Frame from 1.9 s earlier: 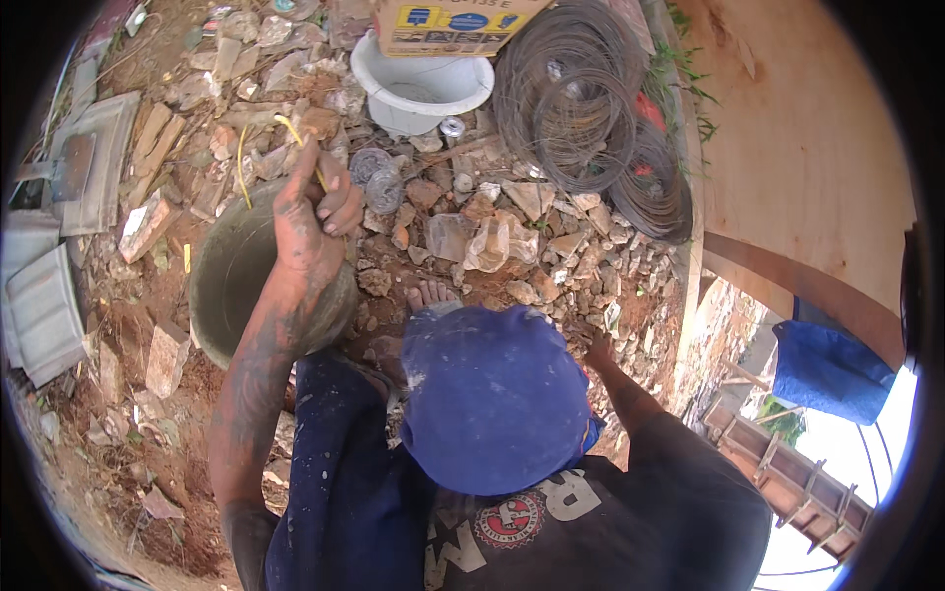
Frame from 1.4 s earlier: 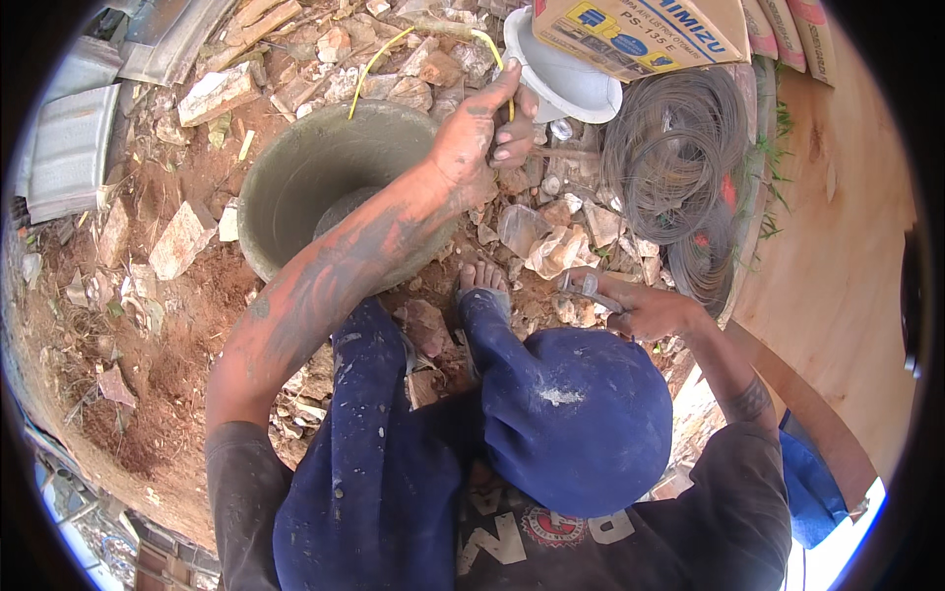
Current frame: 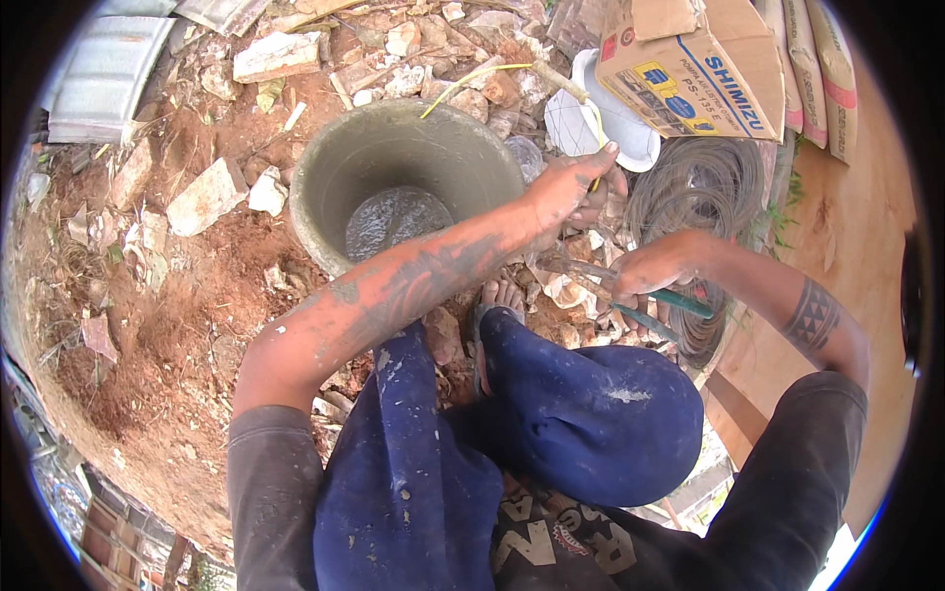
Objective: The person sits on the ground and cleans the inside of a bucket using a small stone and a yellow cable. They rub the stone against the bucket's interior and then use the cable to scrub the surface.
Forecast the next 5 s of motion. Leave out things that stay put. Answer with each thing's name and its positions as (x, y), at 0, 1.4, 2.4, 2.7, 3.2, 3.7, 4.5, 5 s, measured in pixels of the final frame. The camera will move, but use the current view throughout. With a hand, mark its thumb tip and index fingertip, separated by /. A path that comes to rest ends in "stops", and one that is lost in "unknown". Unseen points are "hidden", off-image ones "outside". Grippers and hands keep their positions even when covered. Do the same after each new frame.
cement-coated grey bucket: (405, 192) (405, 192) (405, 192) (405, 192) (405, 192) (405, 192) (438, 186) (424, 174)
yellow wire bucket handle: (554, 77) (542, 100) (515, 54) (485, 36) (449, 36) (425, 26) (417, 24) (335, 51)
green-handled pincers: (620, 287) hidden hidden hidden hidden (636, 246) hidden hidden
left hand: (612, 143)/(620, 194) (597, 224)/(619, 216) (567, 221)/(572, 213) (560, 224)/(563, 203) (559, 205)/(552, 184) (560, 187)/(546, 174) (399, 191)/(398, 191) (400, 228)/(413, 219)
right hand: (629, 307)/(620, 318) (613, 257)/(608, 276) (627, 265)/(627, 281) (633, 269)/(634, 285) (644, 278)/(648, 291) (649, 289)/(638, 265) (573, 369)/(575, 372) (485, 211)/(483, 229)

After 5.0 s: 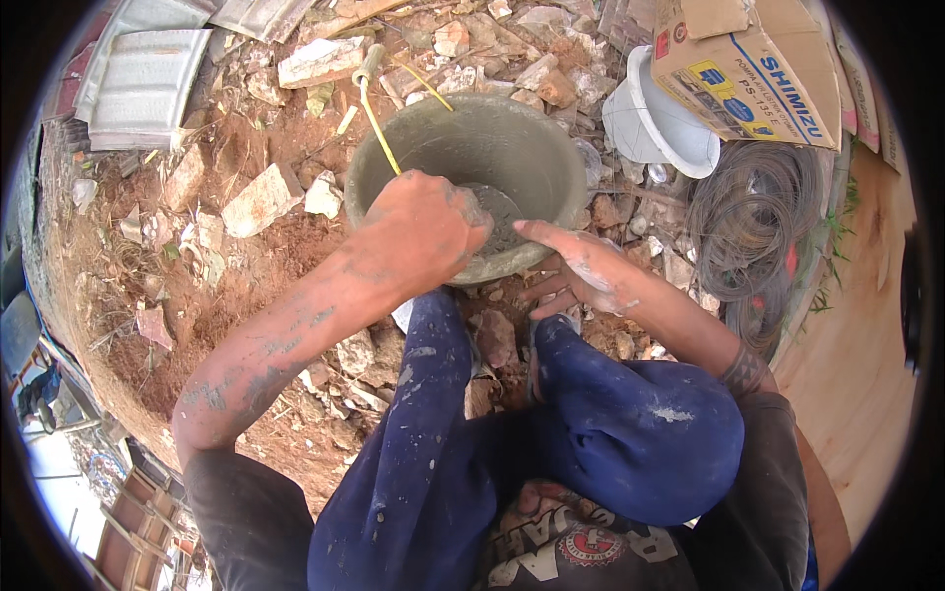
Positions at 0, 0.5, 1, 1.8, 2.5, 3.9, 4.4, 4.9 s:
cement-coated grey bucket: (472, 186) (464, 227) (470, 228) (452, 213) (407, 187) (464, 228) (474, 241) (522, 210)
yellow wire bucket handle: (369, 65) (304, 264) (303, 288) (302, 163) (326, 265) (328, 312) (353, 341) (343, 229)
left hand: (448, 243)/(462, 232) (443, 334)/(466, 303) (472, 348)/(480, 316) (442, 318)/(450, 297) (351, 180)/(385, 155) (442, 141)/(421, 107) (441, 178)/(440, 151) (435, 247)/(475, 228)
right hand: (536, 223)/(536, 237) (555, 276)/(554, 256) (550, 289)/(547, 273) (518, 245)/(516, 182) (408, 131)/(402, 89) (485, 144)/(474, 120) (509, 191)/(487, 165) (517, 304)/(510, 242)

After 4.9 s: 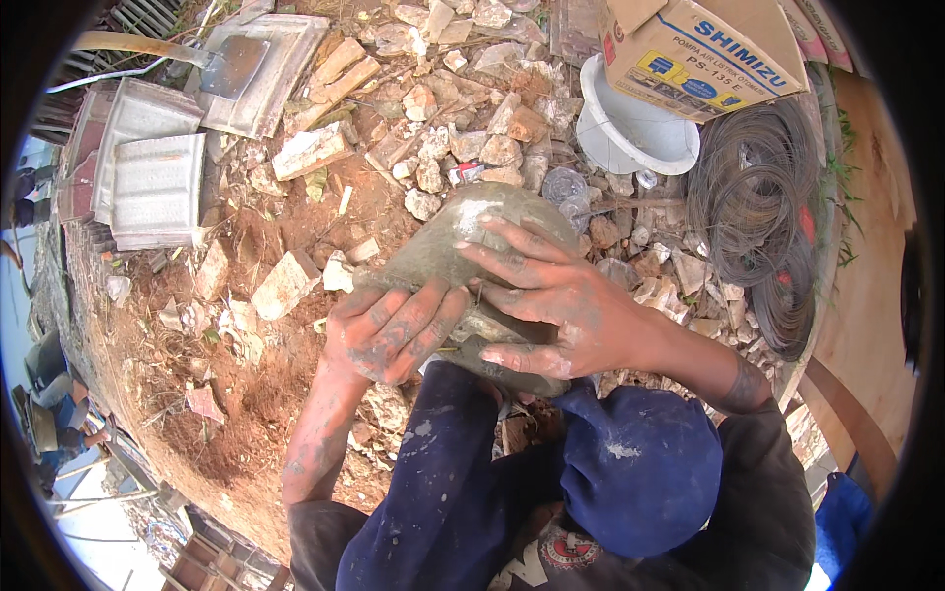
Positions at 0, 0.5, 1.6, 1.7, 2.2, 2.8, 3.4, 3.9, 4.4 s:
cement-coated grey bucket: (470, 273) (458, 221) (424, 238) (429, 238) (457, 213) (443, 209) (450, 223) stops
yellow wire bucket handle: (346, 308) (320, 189) hidden hidden (290, 177) (288, 194) (330, 147) (363, 182) (356, 198)
green-handled pincers: hidden hidden hidden (669, 388) (663, 375) (651, 342) (623, 277) (520, 299) (471, 318)
left hand: (426, 310)/(453, 289) (425, 262)/(449, 238) (389, 284)/(374, 255) (378, 284)/(363, 249) (379, 269)/(379, 222) (401, 250)/(389, 195) (422, 267)/(432, 215) (448, 269)/(443, 220) (430, 261)/(417, 216)
right hand: (502, 350)/(488, 295) (468, 272)/(462, 259) (571, 309)/(562, 296) (614, 350)/(614, 342) (639, 392)/(672, 374) (667, 394)/(667, 380) (640, 308)/(626, 276) (557, 315)/(526, 268) (521, 344)/(475, 274)

